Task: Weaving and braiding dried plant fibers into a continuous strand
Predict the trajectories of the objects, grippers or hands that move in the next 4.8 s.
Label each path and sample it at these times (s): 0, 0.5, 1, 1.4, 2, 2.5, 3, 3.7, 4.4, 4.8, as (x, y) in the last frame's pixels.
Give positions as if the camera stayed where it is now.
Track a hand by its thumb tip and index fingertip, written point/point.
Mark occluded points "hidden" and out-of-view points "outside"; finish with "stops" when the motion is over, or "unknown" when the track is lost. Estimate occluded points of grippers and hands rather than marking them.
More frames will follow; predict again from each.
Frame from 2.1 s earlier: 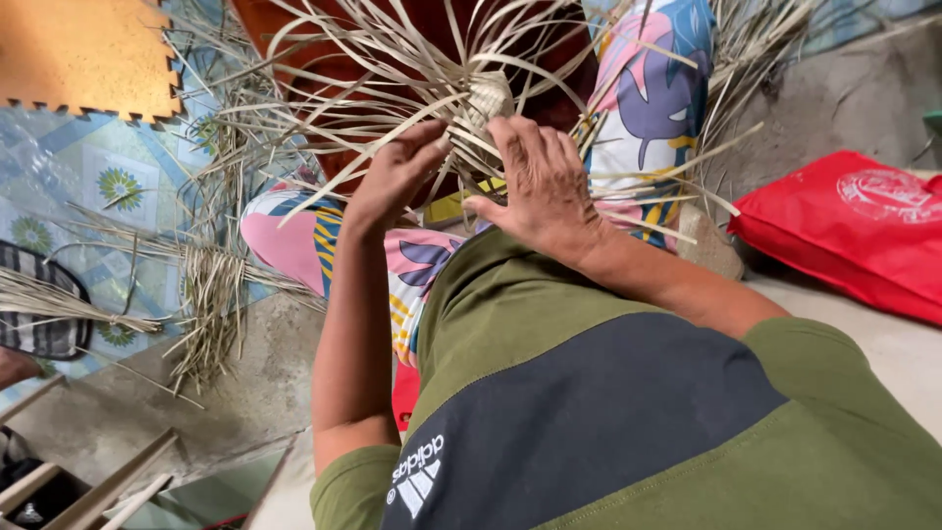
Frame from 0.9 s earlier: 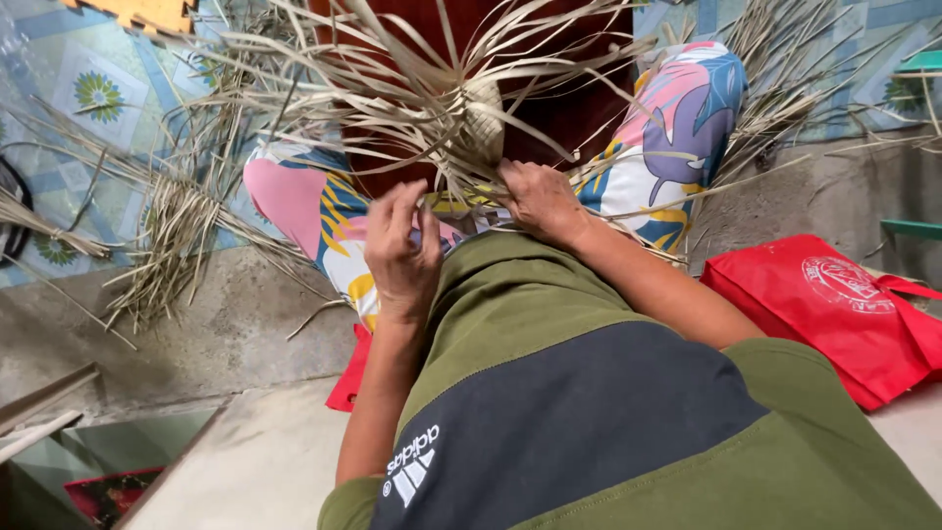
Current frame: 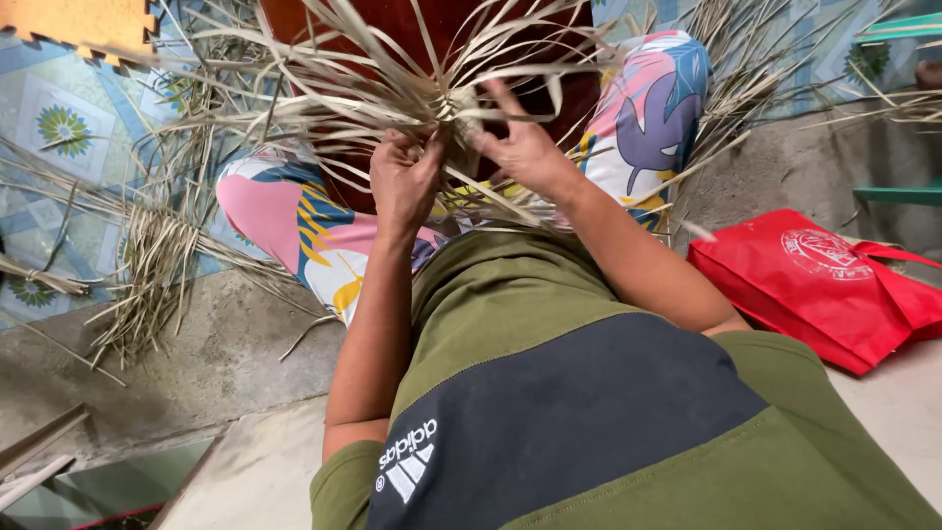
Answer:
small woven palm-leaf piece with long loose strands: (453, 127) (425, 126) (438, 128) (447, 133) (452, 132) (452, 142) (450, 146) (456, 145) (468, 137) (466, 141)
left hand: (443, 131)/(442, 137) (433, 136)/(440, 141) (427, 132)/(431, 144) (421, 153)/(423, 161) (420, 154)/(421, 165) (434, 152)/(435, 160) (427, 150)/(433, 144) (447, 154)/(451, 156) (453, 150)/(450, 144) (454, 148)/(462, 160)
right hand: (467, 127)/(486, 67) (469, 138)/(465, 87) (375, 75)/(386, 38) (395, 38)/(393, 18) (509, 140)/(504, 96) (438, 152)/(433, 140) (430, 136)/(432, 129) (452, 168)/(439, 171) (451, 146)/(449, 133) (462, 157)/(454, 160)

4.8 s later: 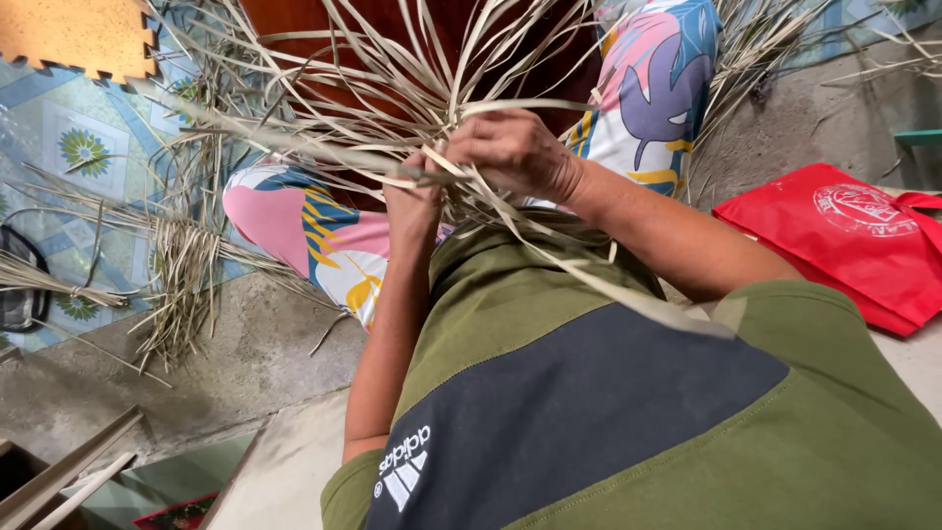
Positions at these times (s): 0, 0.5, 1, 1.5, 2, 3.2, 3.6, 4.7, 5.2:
small woven palm-leaf piece with long loose strands: (456, 141) (462, 149) (451, 141) (455, 148) (460, 148) (469, 141) (466, 137) (473, 116) (481, 116)
left hand: (446, 148)/(456, 160) (453, 150)/(458, 158) (439, 144)/(439, 144) (439, 141)/(434, 136) (456, 155)/(451, 166) (455, 154)/(460, 151) (455, 137)/(455, 154) (455, 104)/(455, 111) (464, 104)/(461, 114)
right hand: (453, 159)/(444, 163) (433, 143)/(424, 138) (437, 130)/(443, 130) (433, 135)/(429, 126) (428, 128)/(429, 105) unknown

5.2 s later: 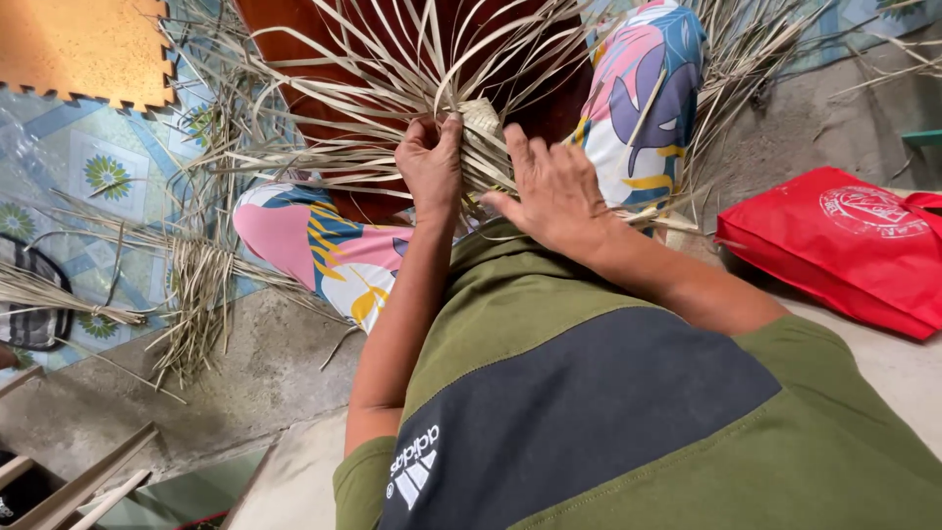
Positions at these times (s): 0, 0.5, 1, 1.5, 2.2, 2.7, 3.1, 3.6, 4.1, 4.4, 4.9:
small woven palm-leaf piece with long loose strands: (471, 127) (465, 127) (459, 115) (457, 114) (458, 112) (457, 114) (469, 114) (456, 140) (444, 151) (448, 150) (460, 150)
left hand: (455, 116)/(453, 125) (298, 104)/(313, 113) (445, 137)/(443, 132) (455, 141)/(458, 157) (452, 135)/(450, 152) (450, 134)/(456, 147) (447, 147)/(454, 140) (352, 173)/(389, 155) (402, 158)/(386, 153) (418, 159)/(420, 181) (447, 168)/(449, 171)
right hand: (482, 193)/(508, 129) (500, 184)/(507, 185) (481, 181)/(491, 188) (486, 185)/(504, 162) (454, 140)/(443, 123) (480, 110)/(473, 113) (416, 227)/(424, 220) (461, 108)/(441, 94) (467, 157)/(454, 122) (478, 171)/(455, 129) (461, 161)/(448, 161)

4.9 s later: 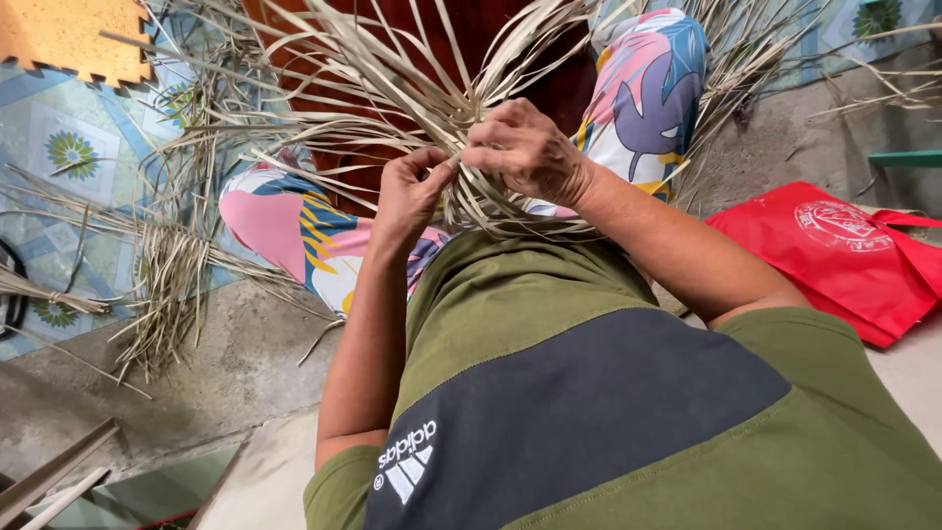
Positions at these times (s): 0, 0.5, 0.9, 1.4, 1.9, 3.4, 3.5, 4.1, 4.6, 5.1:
small woven palm-leaf piece with long loose strands: (474, 144) (479, 156) (482, 161) (485, 167) (484, 156) (494, 155) (492, 154) (493, 159) (496, 159) (480, 151)
left hand: (457, 162)/(458, 165) (456, 163)/(464, 152) (463, 165)/(468, 159) (470, 162)/(474, 161) (462, 156)/(463, 153) (487, 157)/(478, 156) (482, 159)/(471, 151) (487, 166)/(487, 179) (481, 162)/(482, 175) (471, 140)/(471, 156)
right hand: (477, 155)/(463, 155) (459, 151)/(458, 141) (464, 148)/(455, 142) (469, 161)/(468, 163) (466, 141)/(470, 146) (480, 135)/(479, 130) (484, 153)/(482, 145) (487, 169)/(473, 163) (474, 125)/(482, 135) (479, 176)/(467, 164)

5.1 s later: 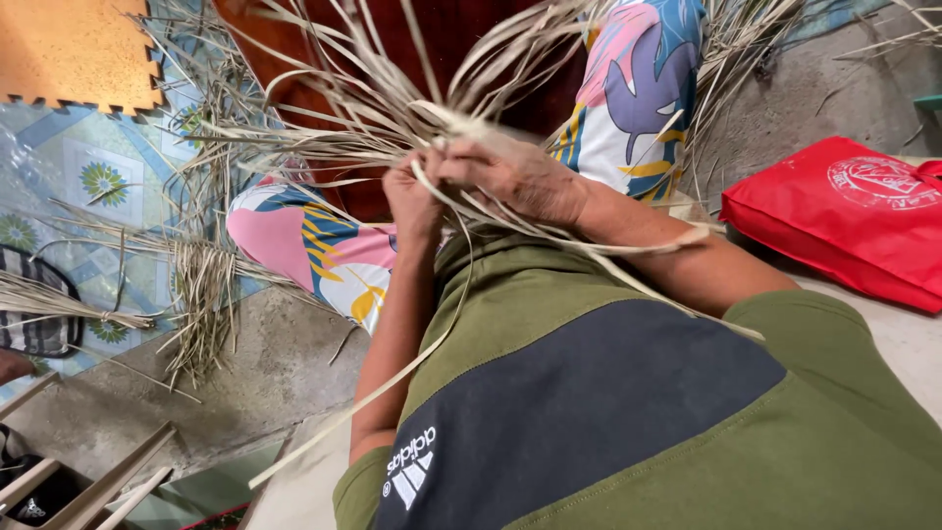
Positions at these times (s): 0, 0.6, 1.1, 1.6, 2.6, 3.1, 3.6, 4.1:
small woven palm-leaf piece with long loose strands: (453, 156) (401, 117) (403, 119) (403, 129) (404, 145) (389, 141) (400, 157) (413, 173)
left hand: (445, 145)/(447, 160) (393, 136)/(400, 154) (400, 139)/(400, 161) (403, 140)/(408, 137) (362, 135)/(365, 137) (338, 166)/(329, 167) (383, 170)/(388, 193) (392, 193)/(406, 184)
right hand: (452, 183)/(439, 172) (620, 88)/(621, 81) (520, 133)/(518, 115) outside (316, 304)/(297, 301) (454, 155)/(414, 99) (419, 194)/(380, 165) (386, 181)/(383, 166)

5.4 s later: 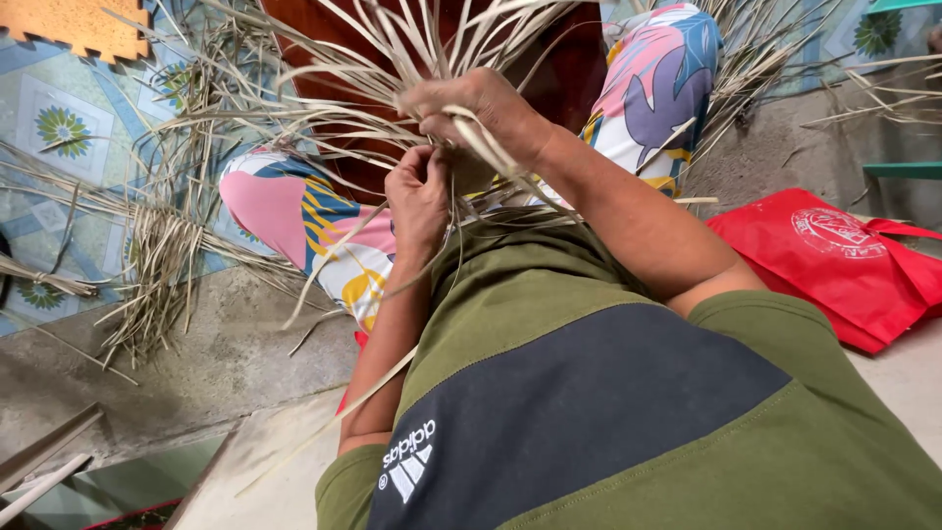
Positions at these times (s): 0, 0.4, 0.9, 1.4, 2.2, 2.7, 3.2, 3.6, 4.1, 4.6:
small woven palm-leaf piece with long loose strands: (459, 150) (462, 149) (464, 151) (472, 150) (472, 139) (478, 152) (478, 145) (473, 147) (472, 150) (449, 103)
left hand: (440, 152)/(449, 159) (434, 147)/(437, 142) (458, 152)/(456, 164) (446, 143)/(453, 160) (448, 140)/(452, 149) (466, 150)/(474, 152) (466, 143)/(469, 140) (461, 146)/(460, 149) (455, 149)/(464, 170) (424, 111)/(432, 125)
right hand: (430, 127)/(410, 122) (434, 129)/(431, 127) (422, 127)/(433, 123) (460, 155)/(449, 153) (473, 152)/(465, 154) (436, 95)/(429, 85) (468, 122)/(477, 117) (473, 128)/(478, 127) (480, 178)/(454, 167) (478, 186)/(461, 198)

